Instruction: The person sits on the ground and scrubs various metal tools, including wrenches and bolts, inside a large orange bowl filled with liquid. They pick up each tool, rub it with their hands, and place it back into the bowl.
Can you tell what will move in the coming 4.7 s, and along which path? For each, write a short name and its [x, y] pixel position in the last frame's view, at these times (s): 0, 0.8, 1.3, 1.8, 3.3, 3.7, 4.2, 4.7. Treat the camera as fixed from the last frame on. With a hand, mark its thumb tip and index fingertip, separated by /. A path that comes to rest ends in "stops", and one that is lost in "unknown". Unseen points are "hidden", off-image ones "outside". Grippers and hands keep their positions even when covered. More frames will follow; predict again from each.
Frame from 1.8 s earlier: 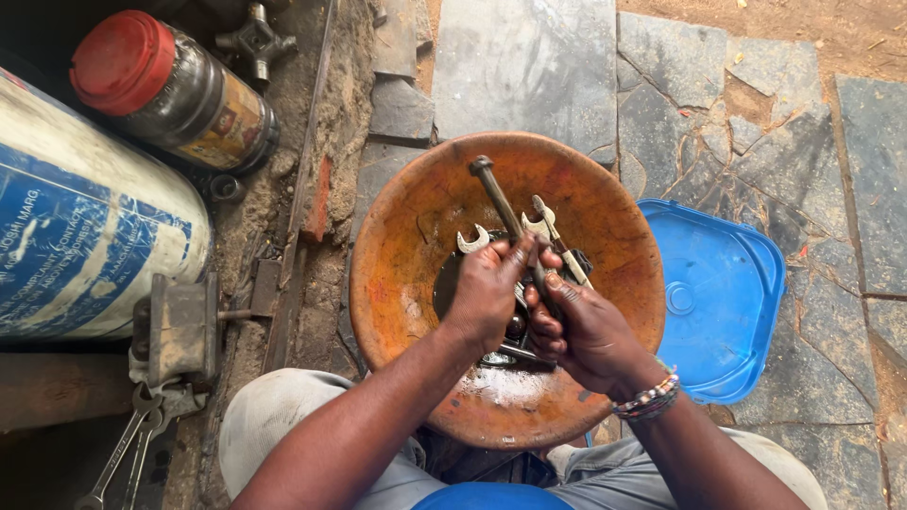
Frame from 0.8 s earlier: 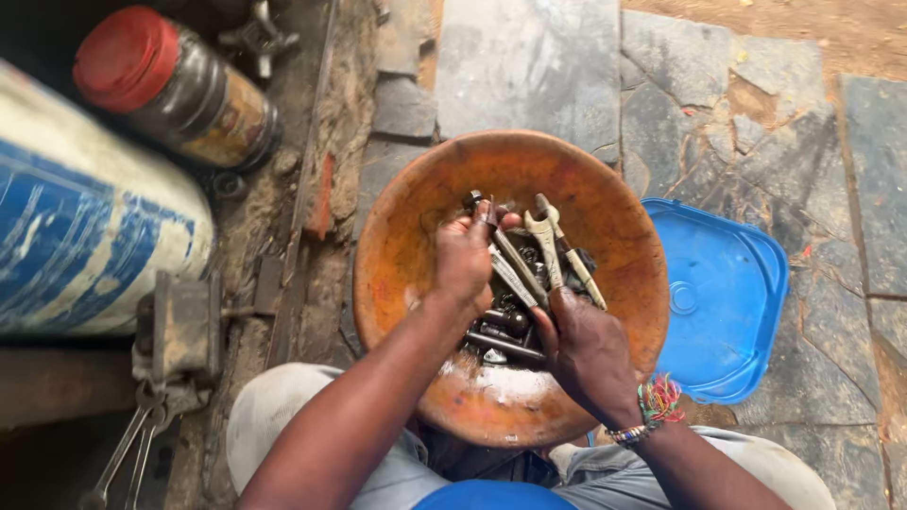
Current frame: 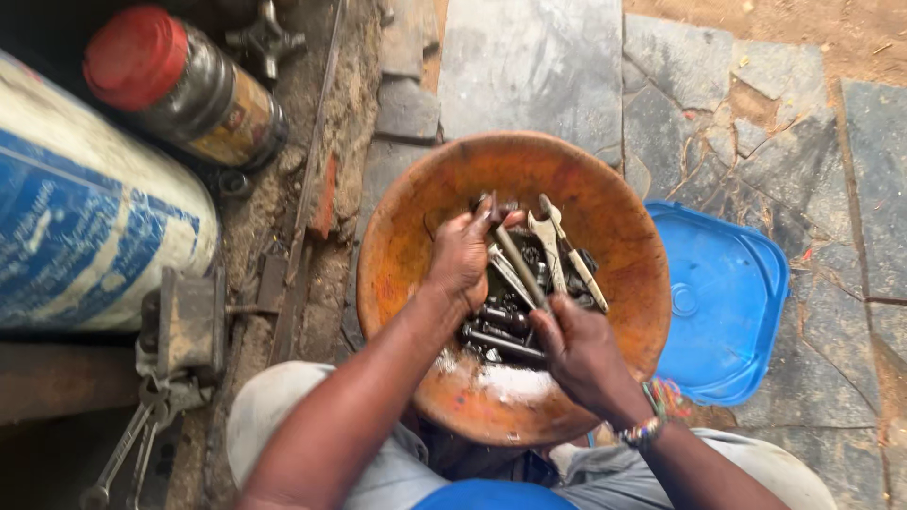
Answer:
long steel hex bolt: [519, 264] [518, 255] [521, 230] [520, 222] [534, 208] [536, 227] [531, 217] [512, 227]
small brown sandpaper piece: [496, 211] [503, 214] [518, 212] [539, 243] [554, 235] [555, 242] [555, 251] [521, 227]
left hand: [485, 211]/[511, 218] [509, 218]/[520, 228] [508, 218]/[525, 224] [522, 218]/[540, 228] [537, 219]/[557, 235] [529, 228]/[549, 236] [549, 250]/[562, 267] [519, 220]/[532, 230]
right hand: [536, 306]/[546, 315] [546, 299]/[551, 323] [554, 286]/[553, 312] [555, 283]/[553, 317] [578, 274]/[572, 314] [569, 280]/[564, 320] [576, 264]/[560, 297] [542, 291]/[536, 310]

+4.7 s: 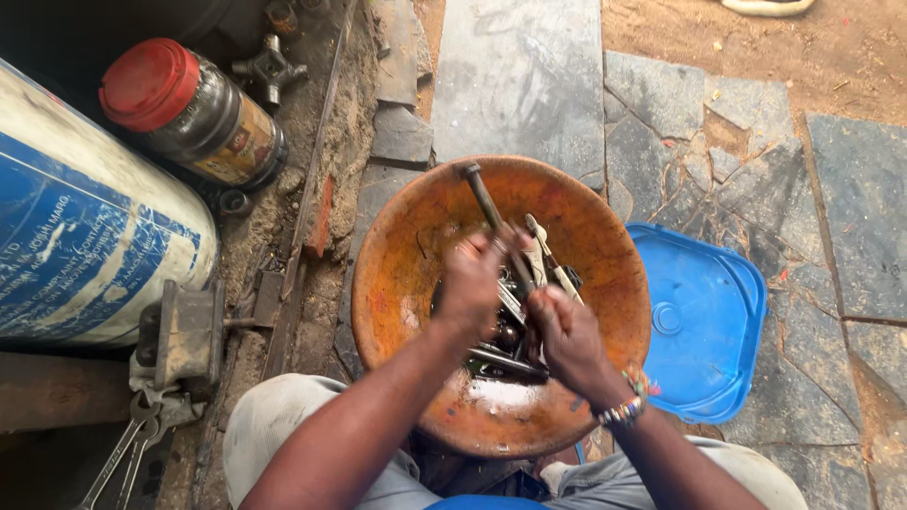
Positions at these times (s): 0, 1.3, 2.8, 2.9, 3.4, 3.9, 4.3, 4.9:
long steel hex bolt: [505, 241] [509, 260] [493, 265] [497, 262] [503, 261] [526, 271] [540, 277] [546, 287]
small brown sandpaper piece: [513, 241] [492, 208] [473, 215] [473, 215] [476, 210] [518, 218] [521, 227] [524, 239]
left hand: [511, 234]/[523, 243] [498, 209]/[511, 223] [478, 211]/[496, 223] [465, 206]/[483, 213] [466, 196]/[484, 201] [514, 226]/[536, 224] [550, 285]/[565, 268] [549, 292]/[567, 275]
right hand: [534, 302]/[528, 321] [539, 309]/[544, 331] [522, 309]/[535, 301] [528, 310]/[537, 312] [534, 315]/[551, 317] [551, 317]/[529, 316] [551, 314]/[540, 298] [538, 316]/[524, 310]

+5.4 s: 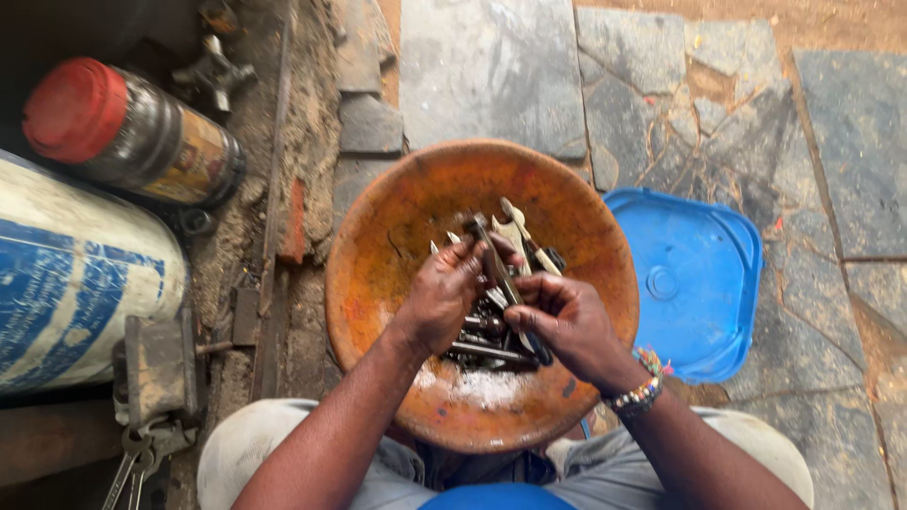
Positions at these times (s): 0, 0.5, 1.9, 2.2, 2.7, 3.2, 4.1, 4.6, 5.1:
long steel hex bolt: [507, 288] [426, 265] [433, 259] [434, 260] [439, 265] [443, 267] [421, 242] [415, 236] [412, 238]
small brown sandpaper piece: [492, 248] [413, 226] [427, 218] [429, 219] [435, 222] [439, 223] [408, 198] [399, 191] [396, 194]
cream-handled toothbrush: [533, 242] [533, 242] [497, 261] [511, 238] [507, 251] stops
left hand: [479, 245]/[503, 247] [398, 220]/[420, 226] [410, 213]/[430, 218] [412, 213]/[430, 218] [417, 215]/[437, 221] [423, 214]/[441, 220] [389, 193]/[413, 198] [376, 186]/[397, 190] [376, 188]/[398, 192]
right hand: [514, 312]/[505, 293] [568, 287]/[559, 274] [555, 262]/[562, 245] [547, 295]/[541, 270] [521, 300]/[519, 277] [571, 218]/[575, 215] [498, 277]/[505, 273] [467, 296]/[458, 276] [445, 292]/[447, 280]

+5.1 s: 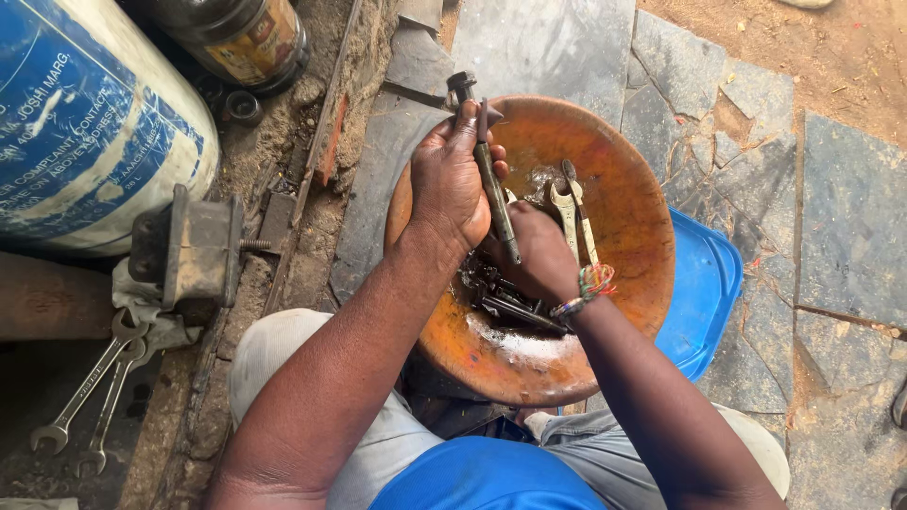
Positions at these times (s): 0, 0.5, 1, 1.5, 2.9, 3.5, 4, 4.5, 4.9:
long steel hex bolt: [488, 171] [490, 175] [506, 191] [552, 176] [556, 204] [526, 222] [538, 224] stops
small brown sandpaper piece: [486, 119] [489, 122] [511, 140] hidden hidden [520, 176] [527, 175] [532, 183] [540, 183]
small wet gray rag: hidden hidden [555, 224] [586, 133] [572, 266] [543, 306] hidden hidden hidden
left hand: [468, 106]/[488, 117] [473, 108]/[493, 120] [497, 126]/[513, 136] [566, 187]/[567, 188] [569, 217]/[571, 223] [517, 170]/[529, 178] [521, 154]/[528, 164] [525, 166]/[534, 178] [535, 169]/[543, 182]
right hand: [491, 240]/[494, 228] [475, 249]/[482, 225] [561, 201]/[539, 183] [572, 105]/[562, 126] [546, 265]/[562, 261] [546, 262]/[537, 293] [549, 251]/[556, 270] [544, 254]/[544, 261] [534, 254]/[541, 262]

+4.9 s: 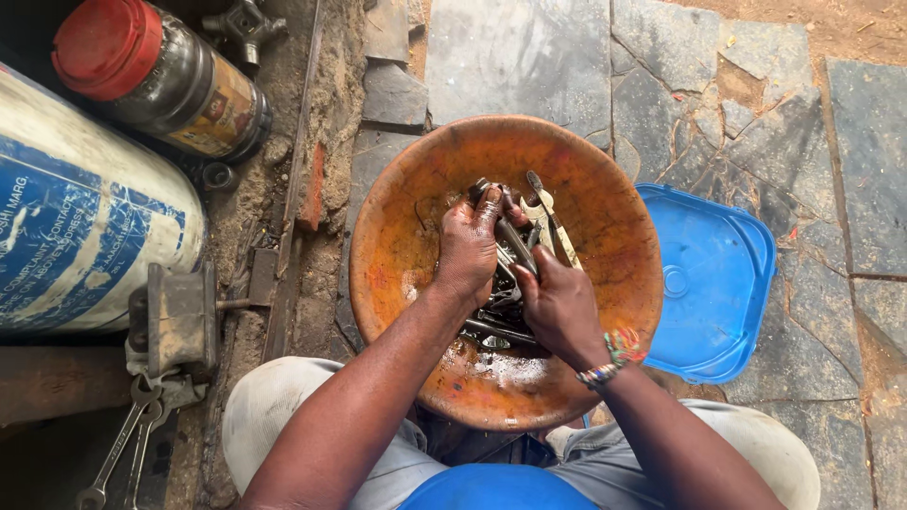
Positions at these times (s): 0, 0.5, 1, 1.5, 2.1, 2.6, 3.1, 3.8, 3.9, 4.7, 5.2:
long steel hex bolt: [516, 244] [516, 241] [514, 236] [519, 231] [513, 246] [515, 219] [517, 223] [515, 235] [515, 216] [507, 190] [515, 190]
small brown sandpaper piece: [506, 200] [502, 199] [499, 199] [500, 201] [500, 203] hidden hidden hidden hidden [541, 227] [548, 232]
left hand: [498, 188]/[510, 198] [493, 186]/[505, 198] [487, 186]/[501, 193] [527, 224]/[535, 229] [490, 188]/[500, 193] [520, 208]/[532, 226] [520, 217]/[538, 230] [501, 208]/[516, 217] [522, 214]/[538, 226] [527, 215]/[541, 224] [538, 228]/[554, 242]
right hand: [516, 267]/[527, 271] [520, 262]/[528, 262] [524, 261]/[527, 265] [533, 267]/[536, 257] [525, 270]/[521, 282] [532, 259]/[531, 262] [533, 260]/[532, 251] [531, 267]/[540, 253] [535, 259]/[540, 239] [540, 256]/[528, 277] [545, 260]/[529, 271]

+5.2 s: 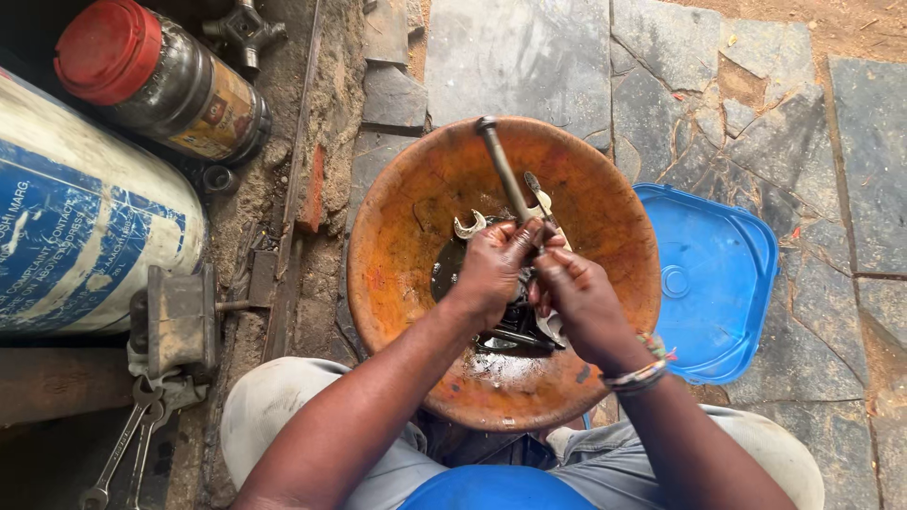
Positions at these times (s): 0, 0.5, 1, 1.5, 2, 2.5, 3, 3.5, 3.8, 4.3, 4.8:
long steel hex bolt: [512, 191] [492, 200] [570, 241] [556, 229] [543, 247] [533, 257] [547, 262] [526, 269] [545, 260] [542, 251] [550, 246]
small brown sandpaper piece: [546, 232] [532, 220] [518, 207] [504, 195] [511, 212] [509, 214] [501, 216] [496, 226] [504, 218] stops
left hand: [536, 229]/[552, 242] [526, 231]/[540, 245] [569, 291]/[565, 305] [491, 194]/[510, 200] [498, 210]/[523, 210] [511, 226]/[510, 204] [495, 231]/[503, 212] [496, 232]/[505, 216] [499, 231]/[509, 213] [493, 226]/[502, 209] [487, 225]/[499, 210]
right hand: [543, 260]/[528, 271] [527, 268]/[539, 252] [582, 232]/[558, 235] [556, 246]/[555, 241] [541, 264]/[545, 241] [543, 266]/[541, 245] [548, 264]/[549, 256] [556, 272]/[544, 254] [541, 270]/[537, 251] [535, 265]/[533, 249] [544, 264]/[539, 248]

